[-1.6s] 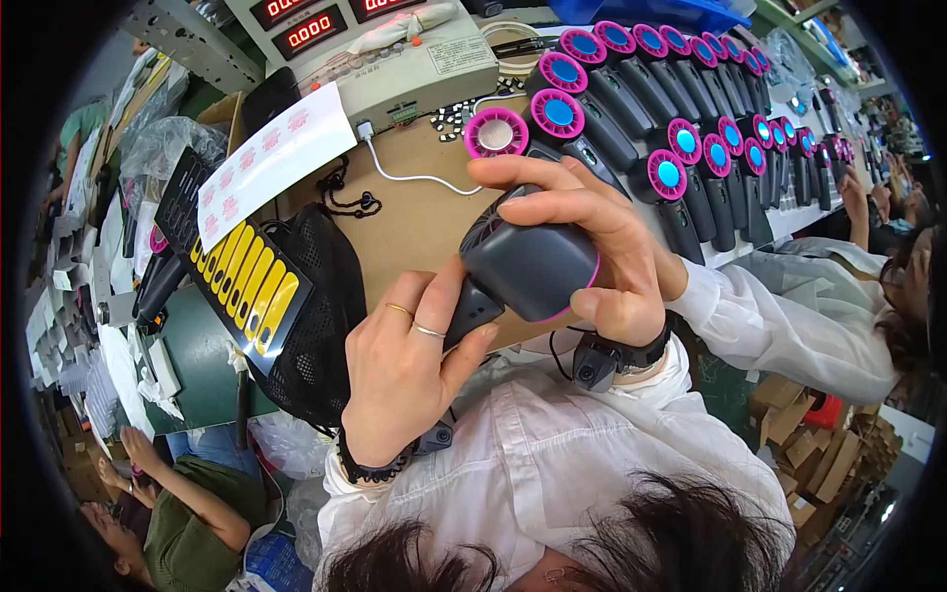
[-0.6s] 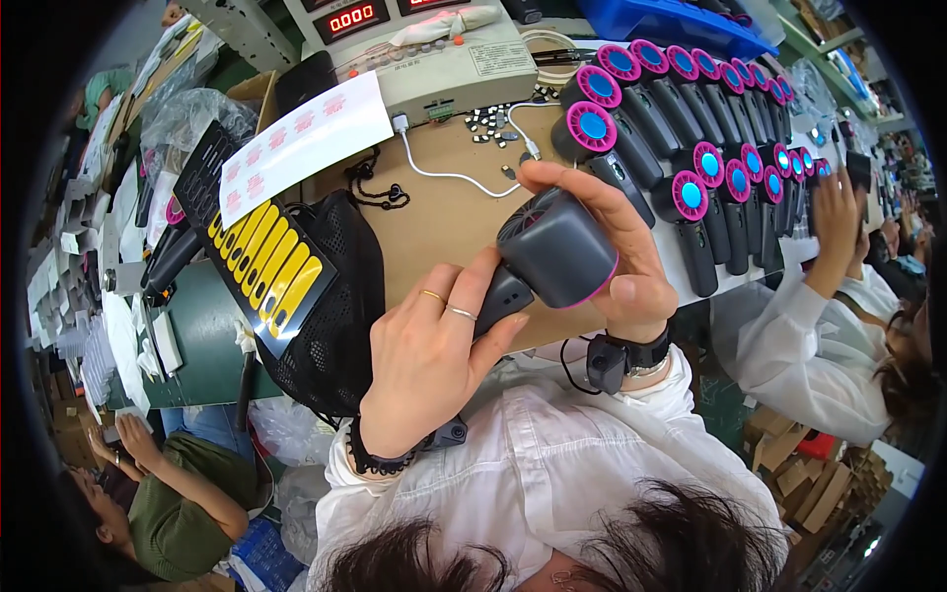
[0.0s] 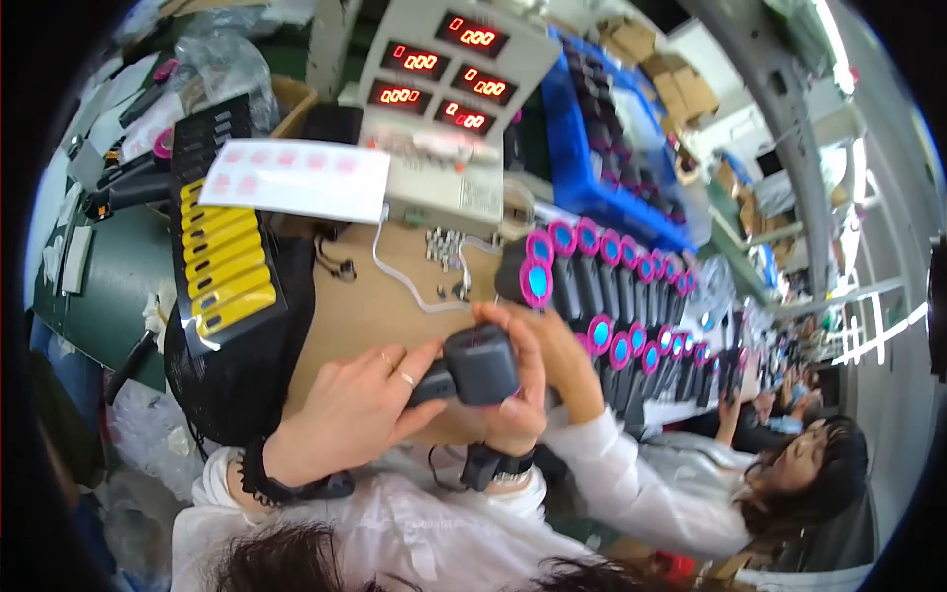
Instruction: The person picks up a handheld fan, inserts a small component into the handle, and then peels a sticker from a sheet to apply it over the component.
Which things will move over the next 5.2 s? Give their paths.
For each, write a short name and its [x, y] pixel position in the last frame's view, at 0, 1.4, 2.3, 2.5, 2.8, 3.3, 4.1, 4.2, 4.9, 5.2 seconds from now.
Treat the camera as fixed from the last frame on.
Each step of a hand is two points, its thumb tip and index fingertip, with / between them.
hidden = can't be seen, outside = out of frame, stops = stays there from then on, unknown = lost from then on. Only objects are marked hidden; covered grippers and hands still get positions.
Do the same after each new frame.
dark grey handheld fan with pink ring: [462, 370] hidden hidden hidden [434, 359] [467, 346] [460, 378] [456, 378] [479, 416] [466, 401]
right hand: [502, 413]/[496, 318] [453, 352]/[456, 308] [449, 351]/[451, 311] [447, 355]/[449, 315] [455, 373]/[464, 317] [521, 405]/[539, 304] [504, 418]/[529, 321] [508, 427]/[535, 321] [570, 353]/[487, 379] [550, 340]/[469, 342]

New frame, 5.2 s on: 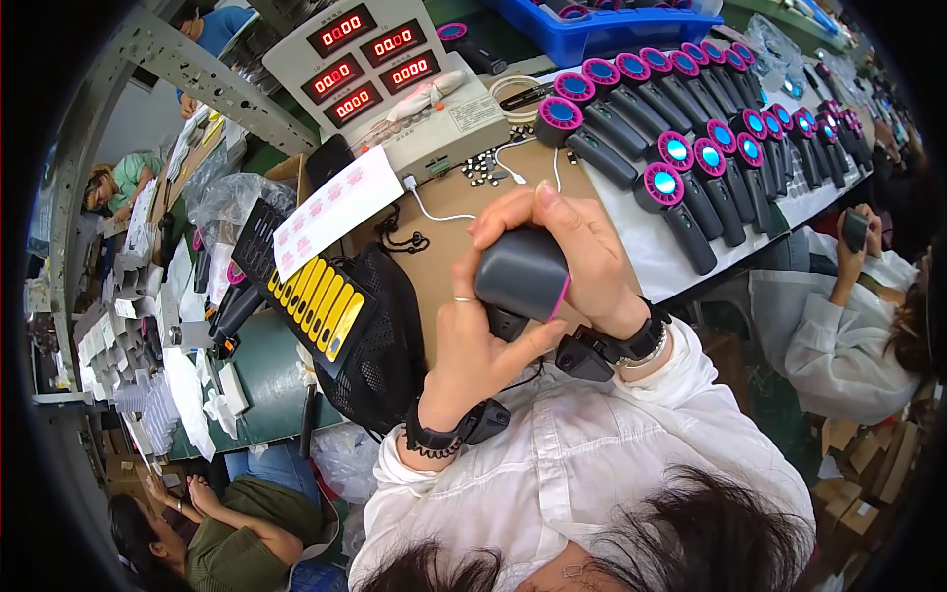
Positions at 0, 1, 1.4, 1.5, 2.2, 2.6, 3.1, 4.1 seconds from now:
dark grey handheld fan with pink ring: [518, 289] [484, 297] [479, 297] [481, 299] [479, 300] [478, 299] [475, 291] [474, 290]
left hand: [545, 314]/[487, 234] [437, 263]/[512, 266] [429, 258]/[509, 265] [426, 260]/[512, 267] [416, 265]/[512, 268] [415, 266]/[514, 271] [415, 256]/[507, 263] [493, 324]/[447, 272]
right hand: [545, 190]/[482, 237] [522, 236]/[476, 197] [515, 236]/[477, 199] [516, 239]/[478, 200] [514, 265]/[476, 198] [511, 284]/[476, 197] [494, 279]/[470, 187] [621, 252]/[605, 231]

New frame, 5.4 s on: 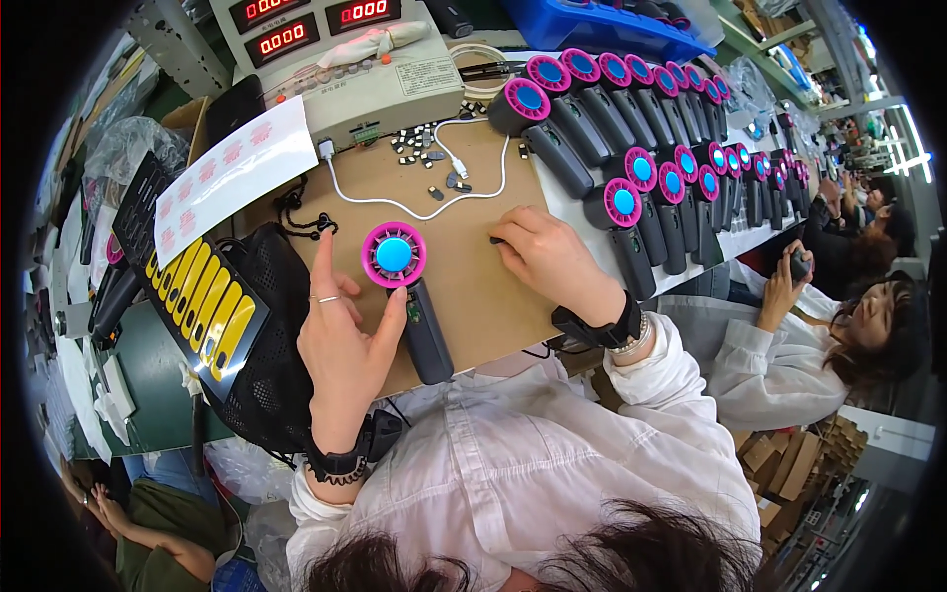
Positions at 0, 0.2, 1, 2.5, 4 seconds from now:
small dark oval button component: [496, 240] [496, 237] [475, 274] [467, 291] [459, 293]
left hand: [395, 295]/[326, 233] [397, 294]/[337, 233] [468, 299]/[468, 276] [446, 293]/[464, 293] [447, 314]/[453, 301]
right hand: [509, 250]/[499, 235] [508, 246]/[501, 233] [487, 280]/[478, 266] [474, 271]/[469, 281] [479, 299]/[473, 271]

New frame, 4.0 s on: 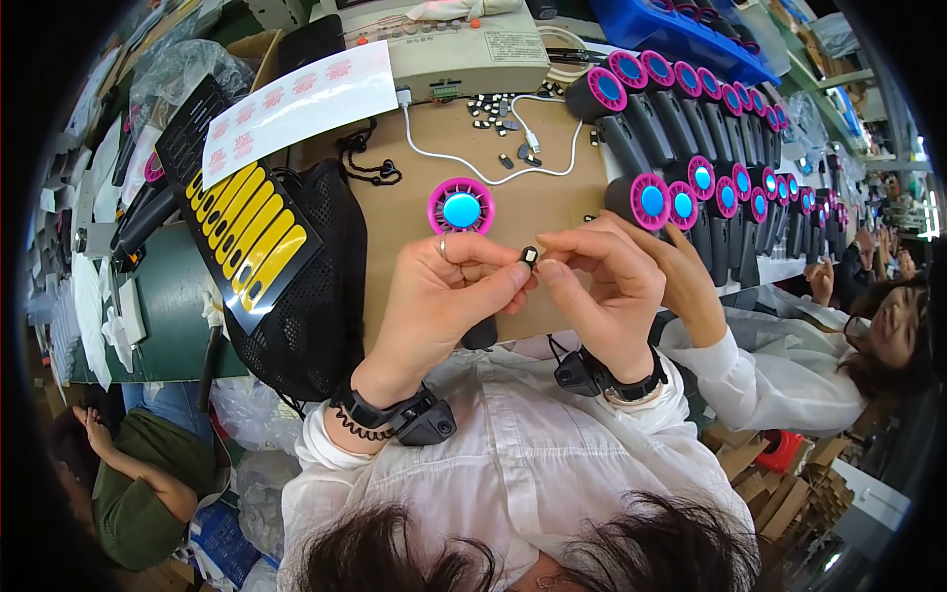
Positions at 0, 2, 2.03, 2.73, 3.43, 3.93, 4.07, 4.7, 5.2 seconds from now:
small dark oval button component: [530, 256] [532, 293] [532, 298] [533, 305] [516, 268] [507, 284] [508, 291] [471, 260] [478, 265]
left hand: [515, 274]/[522, 262] [509, 279]/[527, 304] [509, 280]/[525, 310] [520, 292]/[517, 327] [496, 282]/[500, 270] [492, 290]/[492, 281] [491, 295]/[492, 285] [445, 294]/[442, 280] [461, 299]/[457, 282]
right hand: [546, 266]/[546, 237] [545, 290]/[550, 284] [544, 297]/[549, 293] [531, 325]/[541, 315] [532, 278]/[522, 258] [523, 288]/[510, 267] [516, 293]/[501, 269] [496, 269]/[480, 257] [494, 272]/[483, 261]

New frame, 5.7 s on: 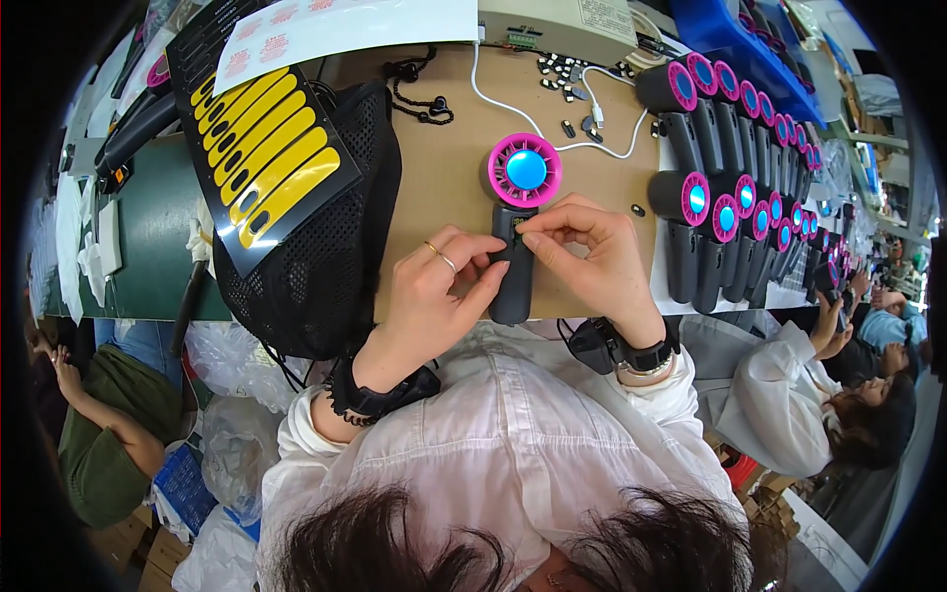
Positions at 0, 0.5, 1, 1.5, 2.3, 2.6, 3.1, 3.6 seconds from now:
left hand: [497, 268]/[498, 249] [450, 254]/[442, 246] [477, 252]/[478, 235] [475, 255]/[471, 237] [471, 258]/[469, 236] [471, 256]/[464, 236] stops
right hand: [533, 240]/[526, 227] [500, 246]/[498, 245] [497, 234]/[500, 230] stops

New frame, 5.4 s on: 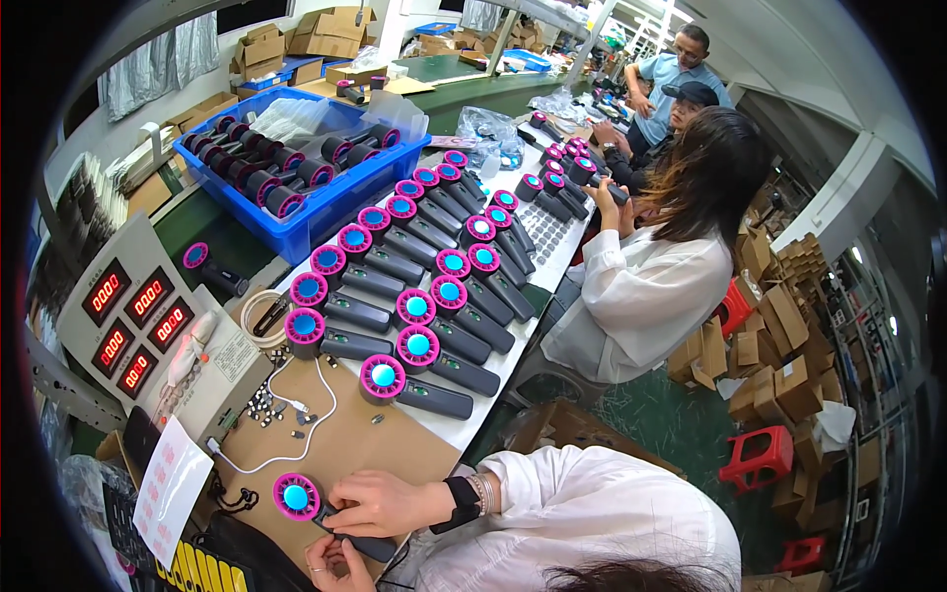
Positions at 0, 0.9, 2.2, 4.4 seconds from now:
dark grey handheld fan with pink ring: [326, 514] [326, 514] [319, 525] [295, 513]
small dark oval button component: hidden hidden [349, 521] [325, 489]
right hand: [346, 531]/[340, 523] [339, 530]/[326, 505] [374, 531]/[331, 468] [334, 488]/[288, 442]

